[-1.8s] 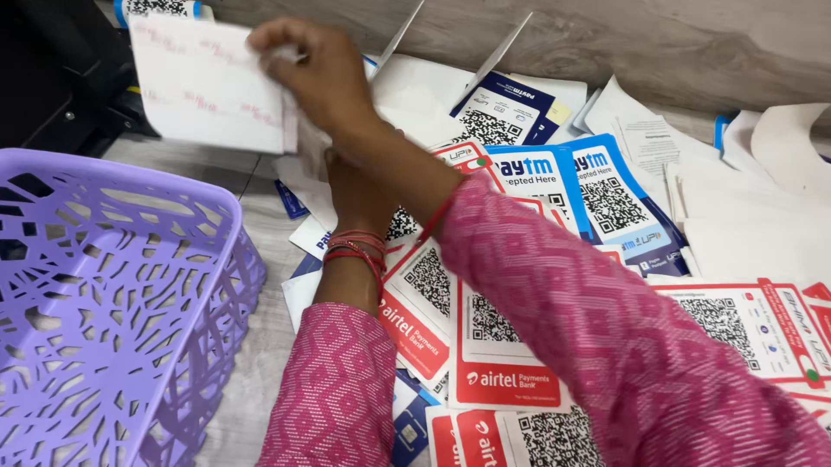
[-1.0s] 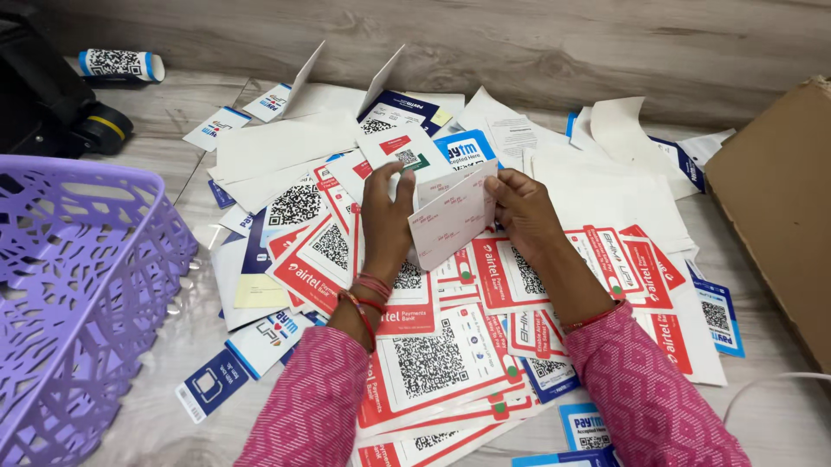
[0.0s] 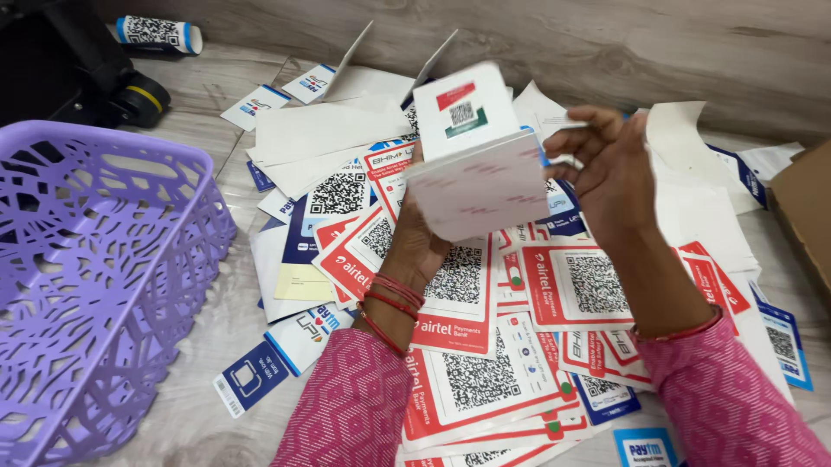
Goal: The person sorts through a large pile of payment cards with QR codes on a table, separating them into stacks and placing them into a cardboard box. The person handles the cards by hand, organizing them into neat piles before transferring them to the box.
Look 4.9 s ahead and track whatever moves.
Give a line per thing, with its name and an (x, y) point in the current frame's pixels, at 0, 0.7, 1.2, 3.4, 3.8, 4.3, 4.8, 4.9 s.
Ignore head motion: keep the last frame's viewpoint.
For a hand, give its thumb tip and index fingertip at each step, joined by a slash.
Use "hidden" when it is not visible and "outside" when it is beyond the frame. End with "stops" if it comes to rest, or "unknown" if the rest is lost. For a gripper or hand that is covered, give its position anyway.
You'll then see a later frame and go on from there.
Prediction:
stack of white folded QR stand cards: (474, 156) (422, 148) (467, 162) (508, 182) (515, 170) (495, 174) (480, 182) (475, 177)
left hand: (438, 173)/(428, 136) (419, 189)/(422, 193) (427, 172)/(453, 163) (456, 194)/(469, 168) (453, 173)/(472, 168) (482, 196)/(477, 171) (468, 184)/(465, 168) (462, 180)/(461, 166)
right hand: (640, 121)/(576, 122) (419, 56)/(427, 53) unknown

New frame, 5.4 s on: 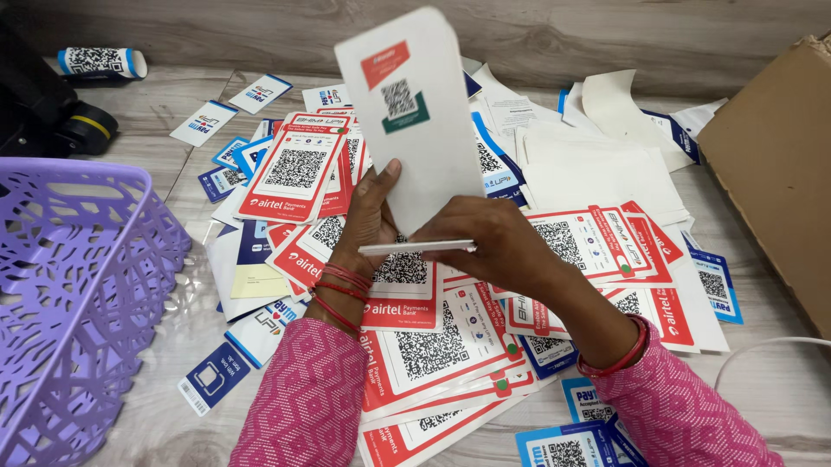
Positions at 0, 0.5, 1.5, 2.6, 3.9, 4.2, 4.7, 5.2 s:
stack of white folded QR stand cards: (413, 140) (410, 134) outside outside outside outside outside outside
stack of red Airtel QR cards: (569, 246) (569, 246) (569, 246) (569, 246) (569, 246) (569, 246) (569, 246) (556, 219)
left hand: (395, 164)/(407, 152) (401, 169)/(411, 155) (721, 208)/(724, 189) outside outside outside (575, 247)/(566, 230) (550, 237)/(541, 205)
right hand: (433, 257)/(421, 238) (450, 256)/(432, 233) outside outside outside outside (689, 207)/(685, 152) (562, 250)/(584, 200)

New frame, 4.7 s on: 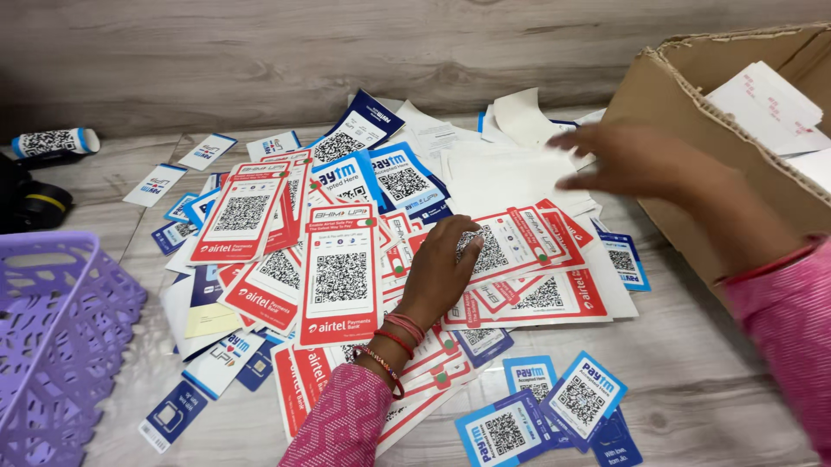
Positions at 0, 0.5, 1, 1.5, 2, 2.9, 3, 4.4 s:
stack of red Airtel QR cards: (483, 249) (471, 221) (465, 227) (481, 163) (379, 198) (379, 203) (378, 203) (490, 187)
left hand: (484, 242)/(477, 229) (464, 238)/(451, 211) (439, 225)/(431, 208) (452, 230)/(444, 218) (381, 216)/(391, 224) (366, 214)/(372, 211) (363, 214)/(370, 210) (461, 240)/(436, 203)
right hand: (573, 195)/(563, 149) (486, 249)/(499, 202) (487, 277)/(486, 212) (511, 216)/(511, 211) (502, 234)/(509, 203) (512, 266)/(522, 247) (523, 243)/(533, 242) (501, 216)/(506, 197)

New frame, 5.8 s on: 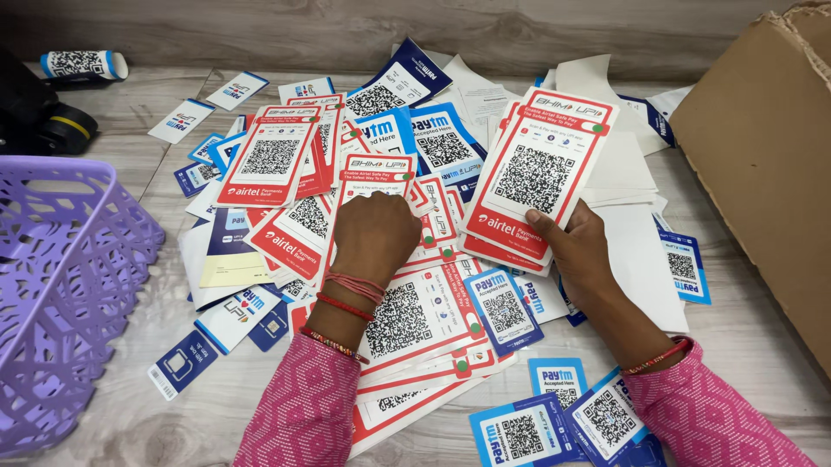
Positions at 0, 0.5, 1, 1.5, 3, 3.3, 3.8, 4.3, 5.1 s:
stack of red Airtel QR cards: (539, 175) (502, 192) (494, 180) (462, 182) (480, 180) (481, 177) (470, 172) (520, 130) (530, 146)
left hand: (411, 221)/(390, 222) (522, 223)/(515, 217) (361, 174)/(310, 138) (327, 182)/(315, 174) (304, 173)/(292, 180) (303, 157)/(300, 164) (478, 215)/(465, 222) (446, 190)/(403, 147) (452, 205)/(446, 170)
right hand: (532, 213)/(534, 198) (522, 216)/(510, 205) (518, 204)/(511, 187) (484, 203)/(480, 188) (488, 206)/(484, 192) (488, 205)/(485, 193) (498, 193)/(487, 196) (528, 193)/(522, 175) (486, 218)/(485, 195)

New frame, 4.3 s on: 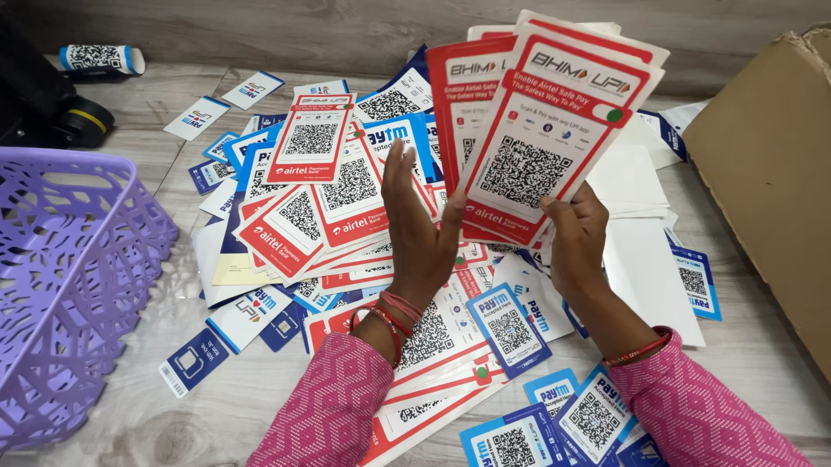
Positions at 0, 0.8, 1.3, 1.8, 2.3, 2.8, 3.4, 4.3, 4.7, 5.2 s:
stack of red Airtel QR cards: (539, 140) (549, 156) (538, 171) (504, 152) (770, 131) outside outside hidden hidden hidden
second stack of red Airtel QR cards: (312, 137) (312, 137) (312, 137) (312, 137) (312, 137) (312, 137) (312, 137) (312, 137) (323, 140) (402, 146)
left hand: (465, 197)/(423, 153) (468, 212)/(464, 177) (473, 203)/(466, 184) (464, 200)/(462, 189) (686, 147)/(708, 147) outside outside (685, 263)/(700, 204) (369, 197)/(338, 164) (421, 213)/(386, 175)
right hand: (545, 203)/(538, 184) (500, 226)/(500, 204) (497, 233)/(500, 202) (513, 214)/(543, 162) (812, 200)/(802, 156) outside outside (814, 193)/(823, 135) (446, 277)/(443, 229) (438, 245)/(448, 209)

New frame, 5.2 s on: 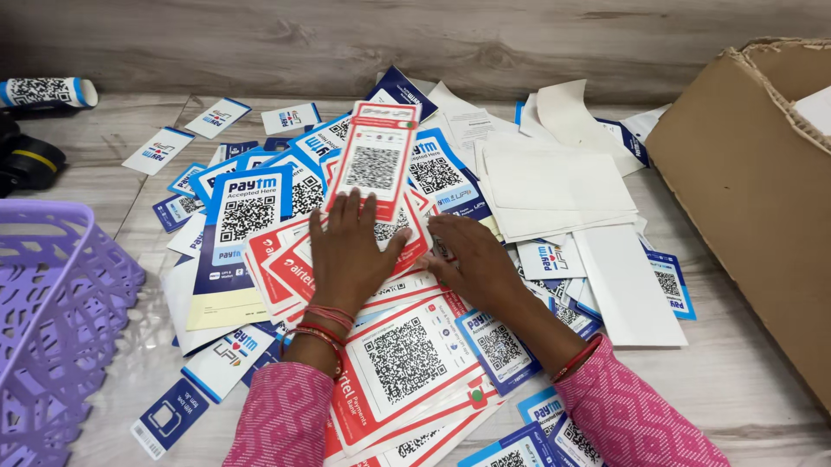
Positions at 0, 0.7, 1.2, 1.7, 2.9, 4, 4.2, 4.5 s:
second stack of red Airtel QR cards: (375, 162) (383, 177) (410, 185) (454, 167) (551, 155) (456, 186) (460, 188) (455, 181)
left hand: (403, 230)/(366, 194) (391, 223)/(366, 197) (421, 238)/(399, 204) (423, 218)/(394, 183) (438, 275)/(412, 212) (427, 223)/(430, 207) (445, 240)/(456, 214) (399, 212)/(383, 182)
right hand: (424, 261)/(430, 225) (419, 279)/(428, 221) (446, 238)/(452, 207) (479, 210)/(504, 171) (518, 194)/(525, 185) (436, 247)/(442, 220) (457, 222)/(447, 218) (466, 218)/(461, 210)

